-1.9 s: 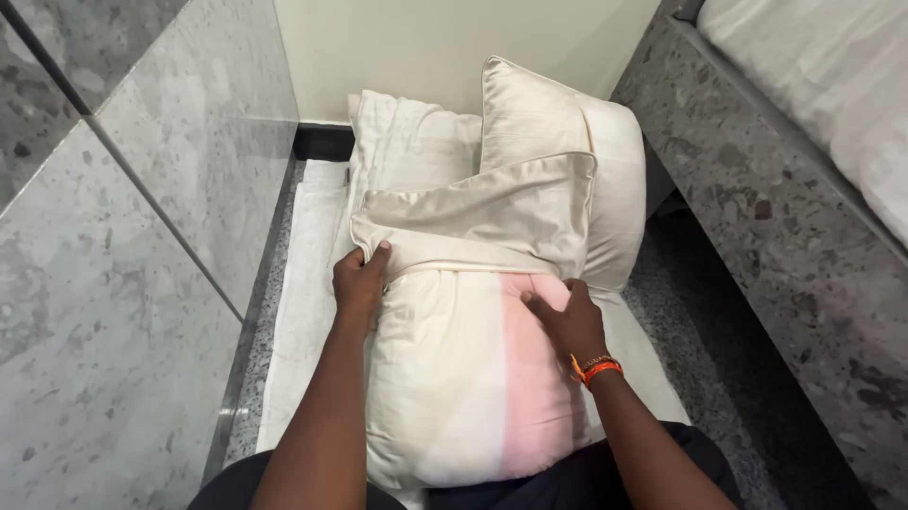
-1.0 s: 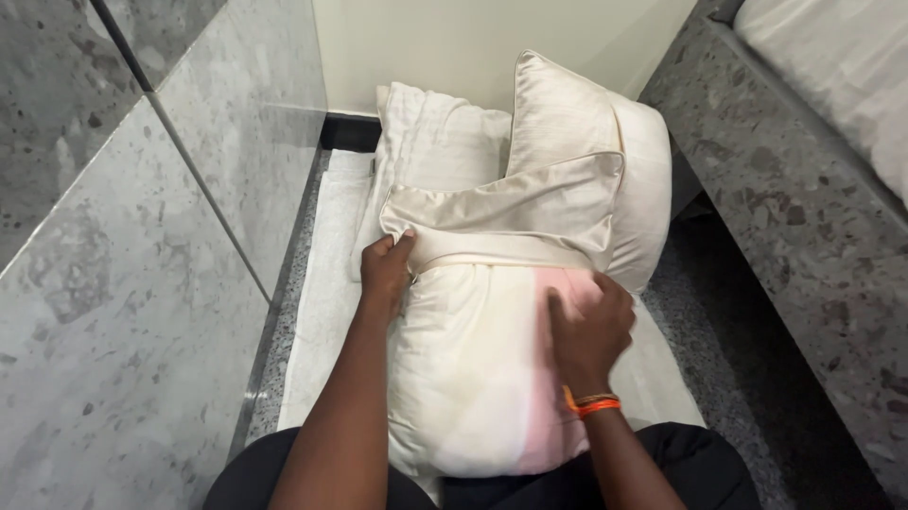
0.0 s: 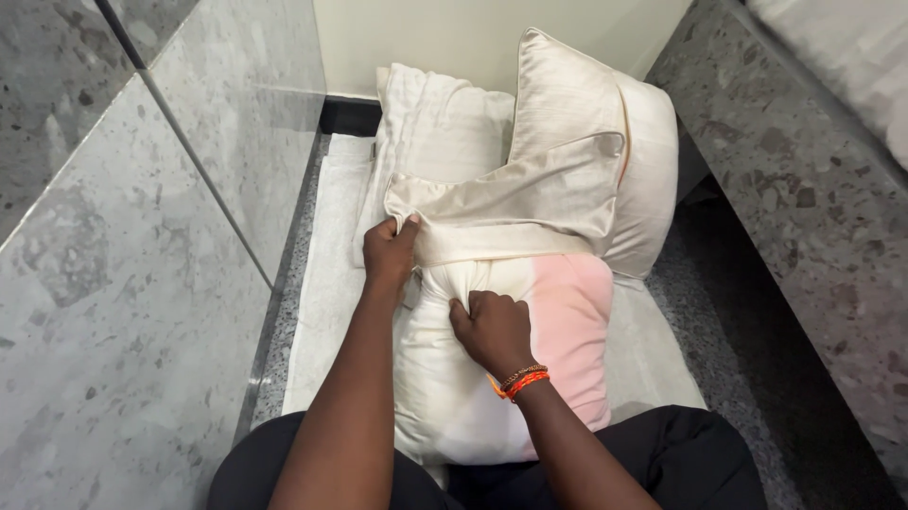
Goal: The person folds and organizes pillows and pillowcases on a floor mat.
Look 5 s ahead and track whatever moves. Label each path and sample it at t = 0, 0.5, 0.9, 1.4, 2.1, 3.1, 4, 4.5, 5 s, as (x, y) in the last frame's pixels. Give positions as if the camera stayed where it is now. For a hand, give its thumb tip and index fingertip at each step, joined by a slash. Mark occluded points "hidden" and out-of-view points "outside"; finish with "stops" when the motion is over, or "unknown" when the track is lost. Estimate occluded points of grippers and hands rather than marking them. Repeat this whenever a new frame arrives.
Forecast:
pink and cream pillow insert: (504, 357) (503, 359) (500, 358) (505, 354) (499, 347) (507, 351) (509, 341) (520, 302) (563, 287)
beige satin pillowcase: (511, 210) (509, 210) (511, 206) (514, 202) (589, 184) stops
left hand: (416, 217)/(414, 243) (406, 214)/(403, 241) (401, 214)/(407, 234) (404, 224)/(408, 242) (468, 242)/(415, 214) (432, 213)/(417, 225) (416, 207)/(387, 212) (397, 189)/(400, 210) (304, 207)/(393, 197)
right hand: (451, 303)/(474, 327) (451, 312)/(476, 336) (452, 321)/(481, 347) (454, 333)/(480, 358) (548, 318)/(566, 307) (587, 324)/(577, 318) (573, 332)/(583, 308) (607, 288)/(609, 269) (663, 292)/(609, 277)

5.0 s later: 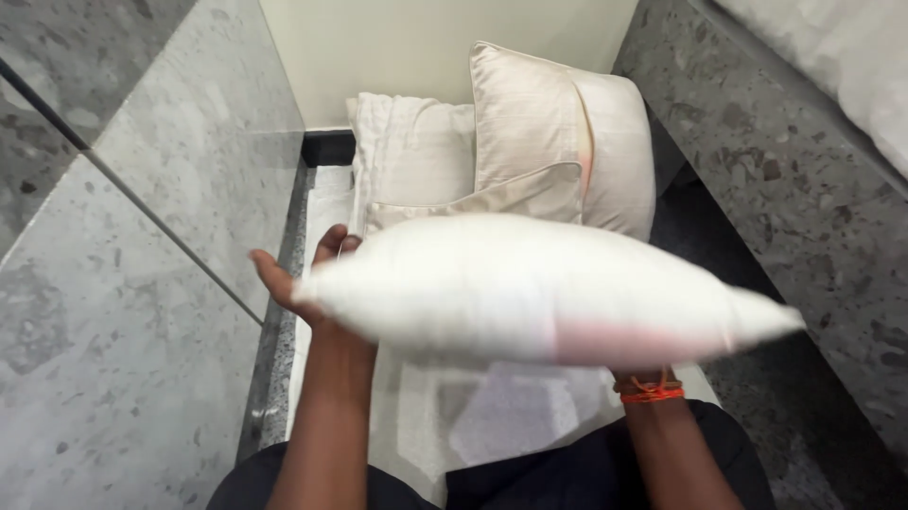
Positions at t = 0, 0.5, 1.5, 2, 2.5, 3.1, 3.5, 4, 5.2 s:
pink and cream pillow insert: (532, 290) (517, 295) (484, 293) stops
left hand: (254, 255)/(344, 230) (305, 226)/(323, 210) (407, 251)/(386, 257) (409, 258)/(369, 263) (484, 287)/(442, 248) (496, 302)/(470, 258) (485, 308)/(453, 264) (499, 321)/(453, 281) (461, 309)/(402, 292)
right hand: (640, 280)/(587, 270) (647, 273)/(592, 247) (562, 293)/(587, 249) (563, 301)/(596, 260) (475, 319)/(490, 267) (477, 310)/(498, 255) (492, 325)/(535, 270) (496, 343)/(527, 291) (500, 319)/(538, 269)

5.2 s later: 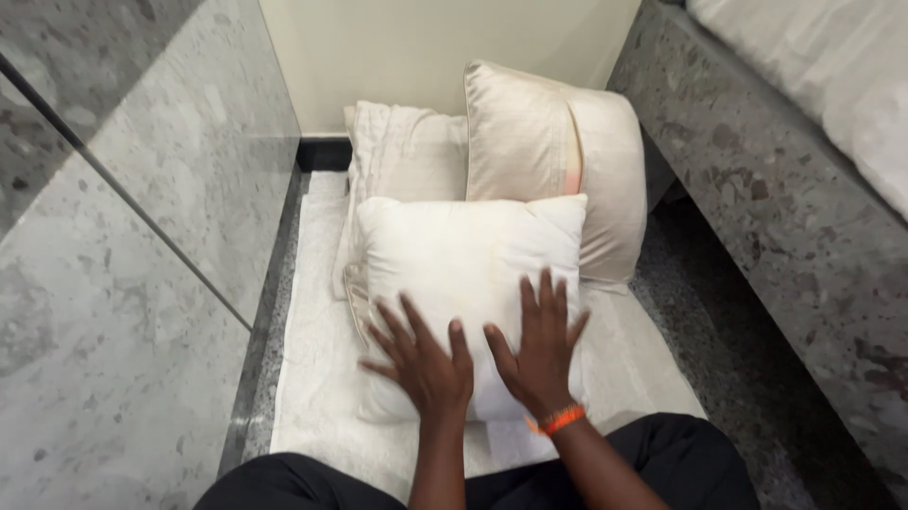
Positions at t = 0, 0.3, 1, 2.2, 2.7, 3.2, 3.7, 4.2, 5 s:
pink and cream pillow insert: (472, 305) (472, 305) (472, 305) (472, 305) (469, 310) (480, 287) (486, 303) (473, 306) (460, 304)
left hand: (449, 319)/(390, 300) (473, 282)/(448, 240) (451, 278)/(409, 246) (459, 336)/(414, 309) (398, 319)/(362, 325) (333, 329)/(368, 321) (335, 261)/(366, 262) (378, 258)/(384, 236) (464, 287)/(431, 240)
right hand: (488, 329)/(526, 280) (478, 269)/(491, 228) (493, 288)/(537, 240) (490, 354)/(545, 304) (506, 341)/(570, 309) (629, 300)/(592, 293) (534, 344)/(519, 297) (568, 289)/(560, 257) (462, 317)/(466, 269)

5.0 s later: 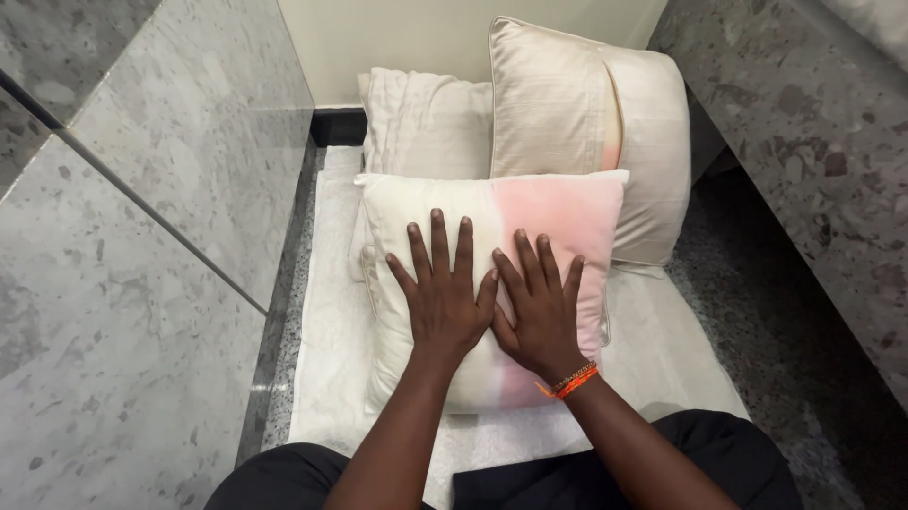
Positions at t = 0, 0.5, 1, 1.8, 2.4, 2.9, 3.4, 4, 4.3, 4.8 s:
pink and cream pillow insert: (491, 289) (491, 289) (486, 301) (497, 305) (572, 305) (682, 335) (674, 322) (645, 331) (698, 363) (703, 348)
left hand: (496, 272)/(461, 219) (483, 278)/(442, 229) (444, 289)/(388, 264) (409, 262)/(402, 296) (529, 311)/(469, 265) (631, 365)/(588, 301) (634, 346)/(573, 300) (583, 344)/(527, 287) (628, 361)/(585, 315) (642, 347)/(605, 313)
right hand: (493, 303)/(499, 252) (501, 299)/(553, 239) (531, 323)/(608, 294) (565, 306)/(584, 287) (657, 279)/(659, 267) (750, 307)/(767, 297) (743, 314)/(761, 312) (699, 286)/(712, 264) (722, 302)/(754, 288) (759, 343)/(789, 340)

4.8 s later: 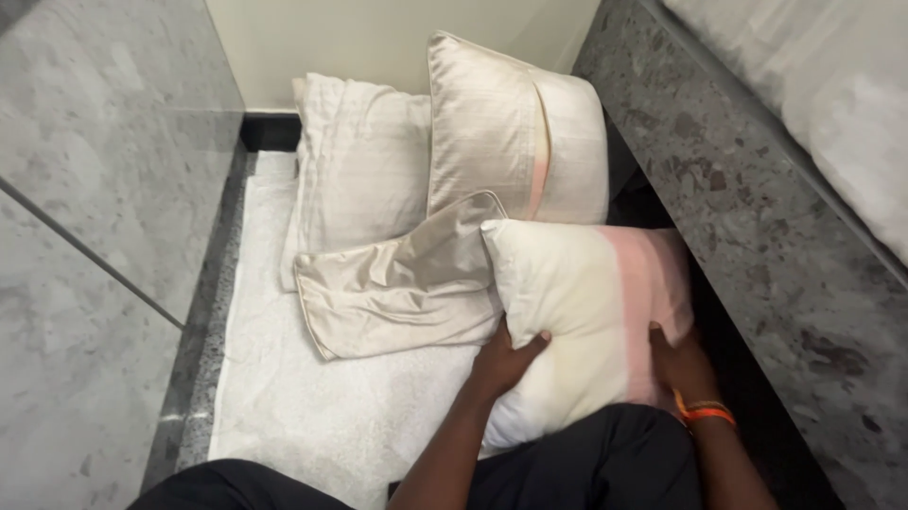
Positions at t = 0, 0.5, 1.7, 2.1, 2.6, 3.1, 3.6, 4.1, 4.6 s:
beige satin pillowcase: (404, 286) (404, 286) (407, 292) (405, 287) (398, 284) (361, 269) (425, 348) (395, 350) (389, 346)
left hand: (548, 333)/(519, 305) (525, 345)/(496, 318) (357, 293)/(325, 257) (338, 276)/(282, 263) (322, 277)/(308, 292) (207, 223)/(220, 208) (280, 239)/(279, 242) (265, 249)/(265, 250) (255, 247)/(253, 245)
right hand: (650, 326)/(675, 323) (505, 322)/(577, 278) (510, 319)/(546, 262) (461, 265)/(503, 206) (463, 255)/(500, 196) (511, 219)/(509, 217) (546, 222)/(554, 215) (476, 312)/(487, 257) (487, 304)/(469, 269)

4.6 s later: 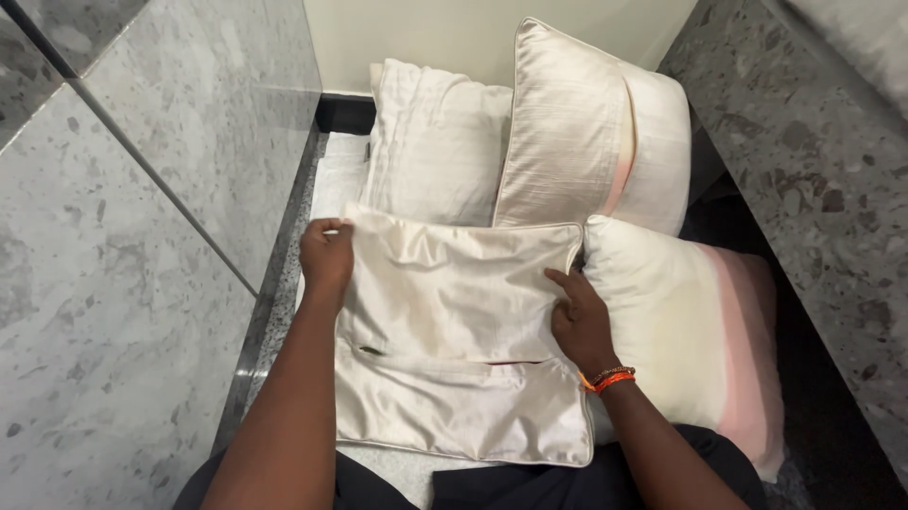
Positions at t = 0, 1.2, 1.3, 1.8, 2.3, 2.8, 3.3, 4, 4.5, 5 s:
left hand: (341, 225)/(339, 222) (353, 325)/(345, 329) (348, 334)/(346, 338) (352, 336)/(346, 336) (347, 341)/(342, 338) (345, 351)/(339, 350) (352, 347)/(344, 348) (346, 353)/(342, 350) stops
right hand: (562, 308)/(548, 270) (388, 373)/(390, 335) (374, 371)/(380, 330) (383, 374)/(372, 356) (357, 367)/(356, 361) (365, 354)/(361, 349) (364, 356)/(367, 357) (363, 361)/(368, 371) (362, 360)/(373, 371) (364, 361)/(377, 372)

